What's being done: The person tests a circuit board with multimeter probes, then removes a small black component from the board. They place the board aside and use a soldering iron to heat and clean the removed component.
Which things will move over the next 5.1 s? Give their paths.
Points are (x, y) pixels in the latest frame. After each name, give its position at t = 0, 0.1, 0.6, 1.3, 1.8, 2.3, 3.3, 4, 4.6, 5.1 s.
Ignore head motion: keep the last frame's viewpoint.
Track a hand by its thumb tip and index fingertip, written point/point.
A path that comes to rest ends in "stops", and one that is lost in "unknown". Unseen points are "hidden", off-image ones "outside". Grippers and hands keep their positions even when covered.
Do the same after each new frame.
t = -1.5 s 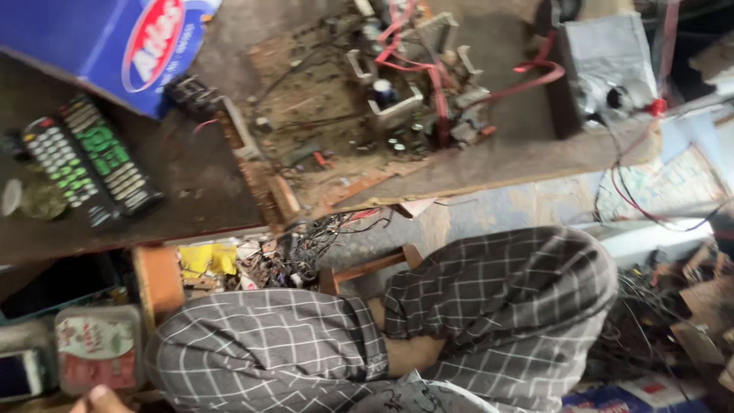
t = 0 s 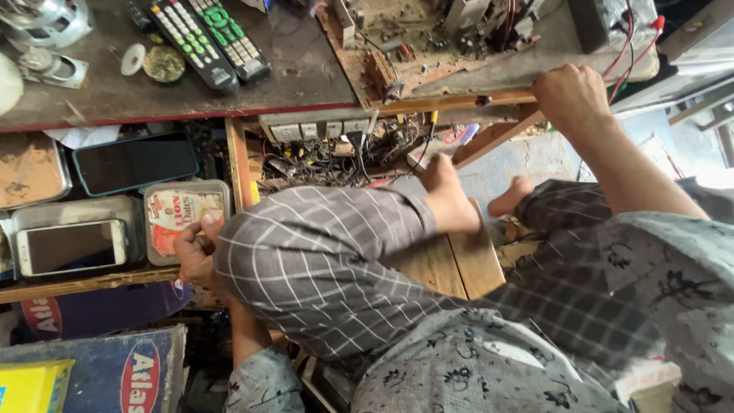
large brown and green circuit board: (424, 29) (424, 29) (424, 29) (424, 29) (424, 29) (424, 29) (424, 29) (434, 18) (449, 18) (456, 45)
wooden drawer full of tools: hidden hidden hidden hidden (502, 115) (488, 108) (504, 141) stops
left hand: (207, 217)/(207, 226) (209, 215)/(206, 226) (199, 217)/(194, 228) (205, 214)/(198, 230) (201, 212)/(192, 224) (210, 212)/(203, 225) (321, 149)/(307, 141) (375, 146)/(342, 99) (378, 151)/(345, 101) (361, 142)/(337, 104)
right hand: (526, 81)/(535, 89) (526, 81)/(535, 88) (581, 57)/(662, 6) outside (488, 142)/(484, 111) (471, 110)/(470, 94) (515, 217)/(508, 197) (526, 78)/(547, 27) (530, 104)/(552, 47) (564, 128)/(569, 125)

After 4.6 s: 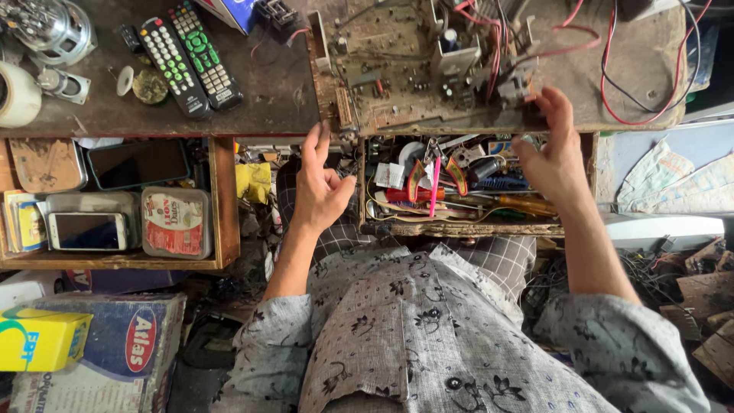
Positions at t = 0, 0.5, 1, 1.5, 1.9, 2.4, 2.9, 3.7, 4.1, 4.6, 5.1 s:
large brown and green circuit board: (424, 52) (429, 81) stops
small black socket block: (279, 17) (279, 17) (302, 43) (332, 76) (361, 108) (424, 176) (431, 208) (424, 195) (425, 197) (473, 178) (505, 159)
left hand: (346, 177)/(316, 125) (327, 167)/(306, 129) (270, 34)/outside outside/(237, 13) (346, 117)/(357, 99) (415, 177)/(416, 164) (422, 203)/(412, 173) (409, 193)/(406, 172) (414, 200)/(408, 175) (361, 162)/(327, 135) (360, 148)/(328, 114)
right hand: (518, 143)/(549, 86) (557, 171)/(563, 169) (526, 180)/(530, 188) (522, 180)/(525, 187) (522, 179)/(524, 187) (462, 194)/(467, 158) (437, 221)/(428, 187) (437, 215)/(432, 179) (436, 215)/(429, 189) (476, 197)/(477, 173) (507, 174)/(512, 149)

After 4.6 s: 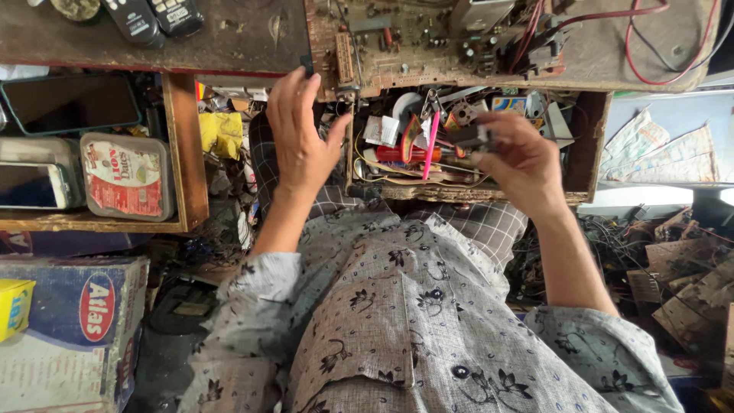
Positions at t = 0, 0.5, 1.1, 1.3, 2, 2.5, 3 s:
large brown and green circuit board: (436, 25) (439, 20) (431, 10) stops
small black socket block: (476, 138) (509, 118) (522, 118) (539, 112) (468, 61) (454, 64) (447, 69)
left hand: (352, 114)/(314, 78) (352, 97)/(316, 53) (355, 93)/(310, 40) (361, 91)/(315, 39) (372, 91)/(324, 34) (372, 86)/(327, 34) (371, 95)/(320, 43)
right hand: (476, 159)/(480, 132) (510, 134)/(519, 107) (524, 139)/(533, 107) (540, 131)/(548, 101) (483, 78)/(488, 44) (476, 79)/(478, 48) (458, 95)/(478, 36)

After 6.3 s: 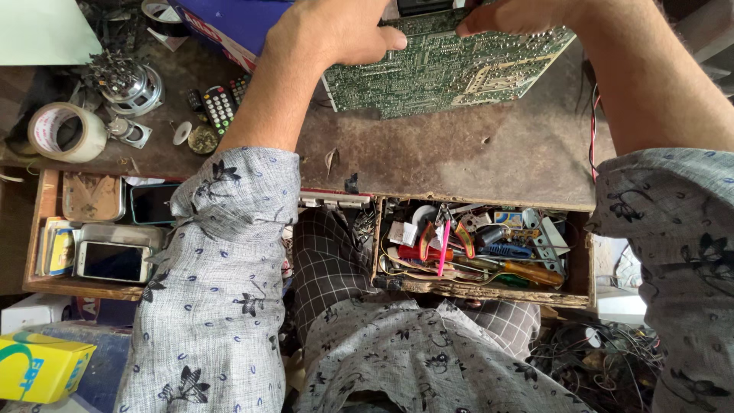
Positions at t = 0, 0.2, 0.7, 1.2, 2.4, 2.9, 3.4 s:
large brown and green circuit board: (442, 63) (442, 62) (443, 64) (447, 67) (460, 76) (453, 75) (447, 74)
small black socket block: (424, 6) (425, 7) (426, 7) (433, 11) (423, 24) (420, 17) hidden
left hand: (401, 40)/(385, 14) (404, 39)/(385, 15) (404, 41)/(389, 7) (406, 53)/outside (414, 77)/outside (399, 38)/outside unknown

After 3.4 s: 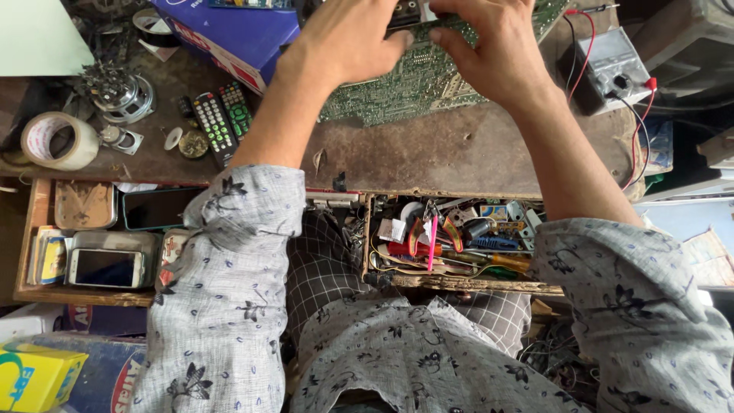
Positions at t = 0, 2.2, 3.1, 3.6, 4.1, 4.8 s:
large brown and green circuit board: (424, 71) (419, 69) (421, 64) (419, 64) (429, 99) (427, 174)
right hand: (442, 38)/(443, 14) (442, 38)/(444, 27) (445, 38)/(445, 25) (443, 40)/(443, 26) (464, 73)/(467, 62) (467, 225)/(459, 217)

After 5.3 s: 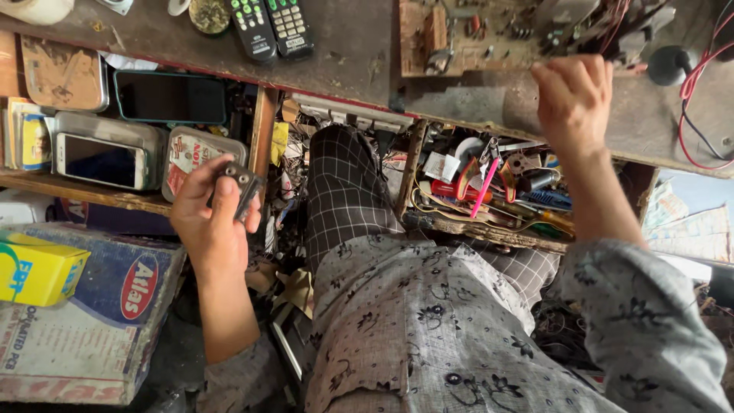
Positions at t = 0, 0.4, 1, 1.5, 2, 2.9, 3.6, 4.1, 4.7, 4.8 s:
large brown and green circuit board: (522, 23) (520, 7) (507, 13) stops
small black socket block: (239, 188) (249, 188) (366, 56) (364, 69) stops
small round flux tin: (210, 14) (210, 14) (210, 14) (322, 54) (434, 95) (503, 83) stops
left hand: (230, 181)/(229, 161) (249, 183)/(246, 169) (370, 38)/(347, 25) (221, 29)/outside (427, 101)/(408, 59) (427, 67)/(410, 92) (431, 110)/(412, 130) (436, 87)/(419, 110) (440, 80)/(421, 103) (441, 81)/(421, 103)
right hand: (549, 71)/(538, 72) (546, 59)/(532, 52) (600, 147)/(598, 143) (585, 211)/(586, 204) (550, 226)/(559, 219) (418, 236)/(431, 231) (454, 236)/(454, 228) (462, 208)/(466, 200) (478, 112)/(540, 65) (492, 131)/(557, 93)

